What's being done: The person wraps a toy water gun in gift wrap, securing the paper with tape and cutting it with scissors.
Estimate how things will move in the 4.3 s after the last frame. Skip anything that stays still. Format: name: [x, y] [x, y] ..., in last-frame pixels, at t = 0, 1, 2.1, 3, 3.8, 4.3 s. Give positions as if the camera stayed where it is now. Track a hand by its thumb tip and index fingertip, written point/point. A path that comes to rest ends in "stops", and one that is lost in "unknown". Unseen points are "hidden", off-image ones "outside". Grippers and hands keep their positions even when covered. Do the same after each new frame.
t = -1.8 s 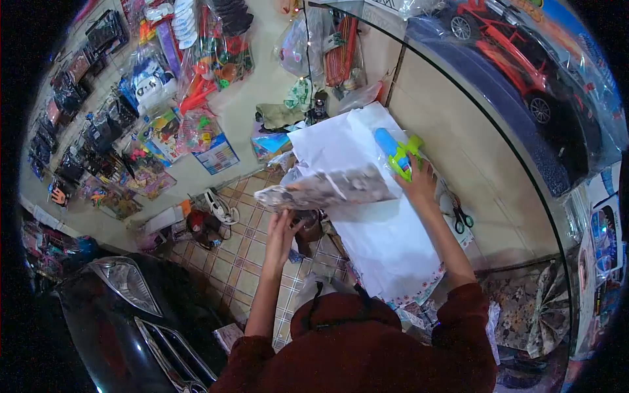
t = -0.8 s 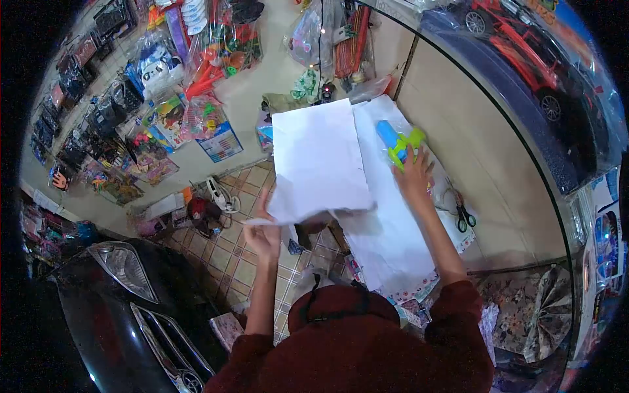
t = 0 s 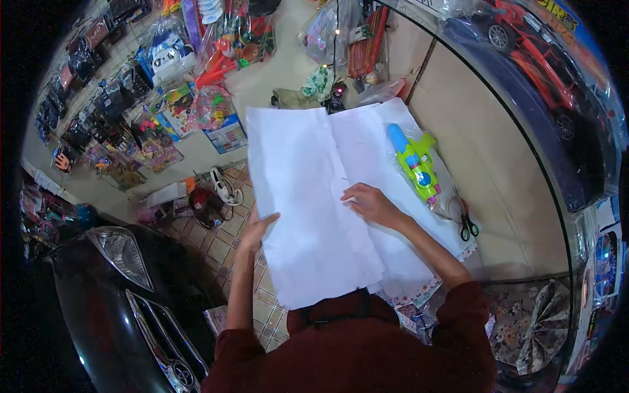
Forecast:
green and blue toy water gun in plastic bag: [416, 163] [416, 163] [416, 163] [427, 162] [435, 169] [448, 164]
mint green daisy wrapping paper with white back: [393, 192] [381, 135] [380, 193] [386, 200] [395, 193] [388, 183]
stack of wrapping paper sheets: [405, 241] [404, 202] [404, 272] stops
left hand: [276, 216]/[269, 201] [289, 217]/[282, 203] [321, 194]/[325, 191] [355, 193]/[356, 190] [379, 200]/[365, 168] [356, 176]/[344, 148]
right hand: [350, 206]/[344, 198] [394, 178]/[403, 174] [357, 218]/[370, 182] [393, 184]/[403, 157] [424, 192]/[443, 172] [437, 187]/[454, 167]

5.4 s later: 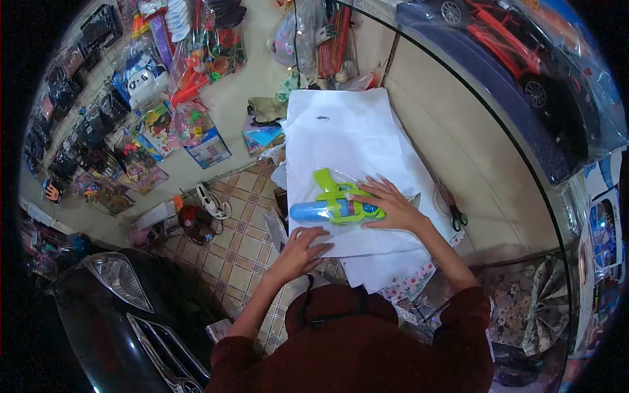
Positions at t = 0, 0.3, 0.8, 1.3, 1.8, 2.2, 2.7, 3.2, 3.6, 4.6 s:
green and blue toy water gun in plastic bag: [340, 205] [346, 203] [353, 200] [360, 201] [344, 196] [344, 199] [353, 201] [352, 201] [351, 201] [347, 203]
left hand: [319, 263]/[332, 244] [323, 252]/[333, 239] [331, 252]/[337, 237] [329, 219]/[306, 182] [295, 191]/[306, 181] [314, 212]/[302, 184] [340, 227]/[334, 195] [339, 226]/[334, 194] [338, 227]/[333, 194] [339, 239]/[342, 230]
right hand: [365, 224]/[354, 197] [408, 175]/[412, 163] [413, 193]/[419, 183] [433, 187]/[434, 177] [415, 205]/[421, 185] [408, 197]/[414, 179] [393, 197]/[395, 172] [388, 225]/[385, 200] [381, 231]/[371, 216] [382, 237]/[384, 228]

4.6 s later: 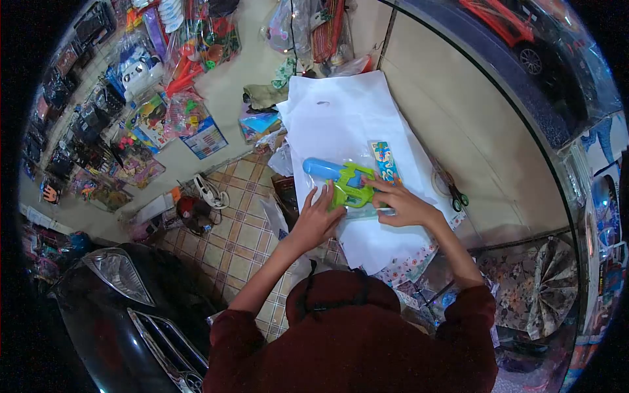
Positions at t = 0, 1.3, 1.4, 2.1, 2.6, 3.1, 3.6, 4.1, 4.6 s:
mint green daisy wrapping paper with white back: [346, 145] [363, 184] [361, 181] [359, 159] [363, 165] [366, 175] [359, 176] [363, 181] [361, 186]
left hand: [338, 220]/[341, 210] [344, 194]/[340, 196] [345, 183]/[342, 185] [354, 182]/[348, 131] [353, 172]/[351, 141] [362, 165]/[361, 138] [322, 194]/[328, 193] [350, 191]/[315, 167] [332, 183]/[318, 172]
right hand: [382, 217]/[384, 208] [403, 227]/[390, 197] [407, 215]/[392, 187] [380, 146]/[359, 139] [373, 145]/[369, 130] [375, 151]/[381, 142] [378, 155]/[396, 163] [385, 187]/[383, 192] [382, 196]/[373, 201]

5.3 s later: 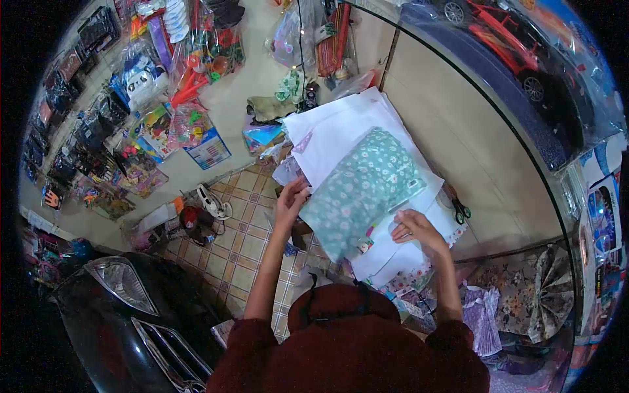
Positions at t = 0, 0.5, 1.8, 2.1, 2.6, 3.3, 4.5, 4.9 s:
green and blue toy water gun in plastic bag: hidden [365, 200] hidden [367, 194] [369, 194] [369, 195] [365, 182] [365, 182]
mint green daisy wrapping paper with white back: [362, 194] [344, 175] [336, 167] [336, 168] [336, 168] [347, 176] [342, 171] [341, 169]
left hand: [307, 192]/[303, 179] [303, 208]/[292, 190] [282, 183]/[284, 180] [305, 208]/[300, 201] [346, 225]/[329, 206] [343, 227]/[340, 210] [333, 231]/[330, 223] [328, 225]/[326, 221]
right hand: [399, 213]/[394, 222] [376, 192]/[379, 158] unknown

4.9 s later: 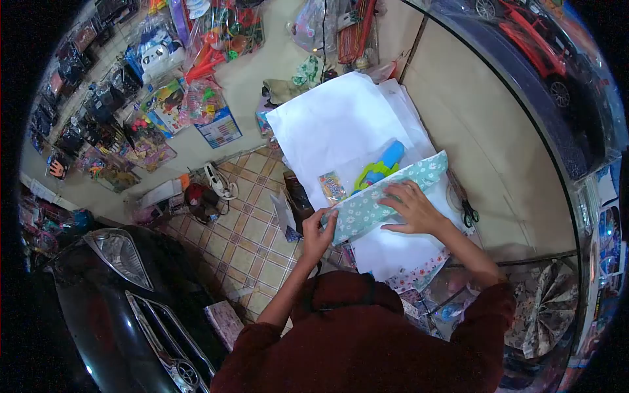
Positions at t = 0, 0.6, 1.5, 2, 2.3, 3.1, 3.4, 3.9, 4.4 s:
green and blue toy water gun in plastic bag: [377, 170] [377, 170] [386, 176] [389, 180] [379, 185] hidden hidden hidden hidden
mint green daisy wrapping paper with white back: [354, 157] [354, 157] [361, 166] [361, 163] [364, 171] [358, 176] [355, 172] [361, 179] [361, 179]
left hand: [335, 213]/[334, 209] [337, 212]/[336, 213] [354, 207]/[356, 189] [344, 185]/[353, 190] [334, 177]/[351, 190] [287, 184]/[316, 182] [321, 200]/[321, 200] [316, 190]/[306, 180] [336, 201]/[340, 204]
right hand: [388, 217]/[380, 200] [387, 196]/[376, 188] [395, 206]/[380, 198] [398, 210]/[385, 200] [398, 206]/[383, 191] [362, 171]/[360, 160] [356, 164]/[356, 161] [359, 165]/[357, 164] [364, 167]/[367, 157]

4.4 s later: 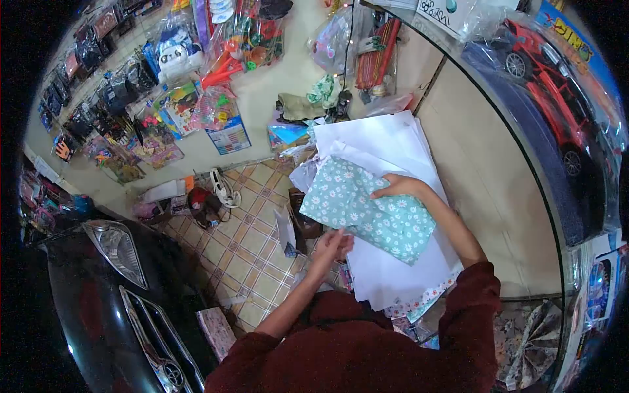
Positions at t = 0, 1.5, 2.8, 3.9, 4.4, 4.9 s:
mint green daisy wrapping paper with white back: [367, 208] [364, 220] [385, 206] [381, 204] stops
left hand: [342, 231]/[345, 232] [365, 224]/[338, 195] [381, 209]/[401, 181] [334, 249]/[337, 242] [337, 243]/[327, 238] [327, 233]/[316, 227]
right hand: [372, 200]/[375, 188] [368, 203]/[372, 194] [376, 252]/[370, 235] [380, 236]/[380, 232] [377, 233]/[381, 232] [374, 231]/[384, 224]

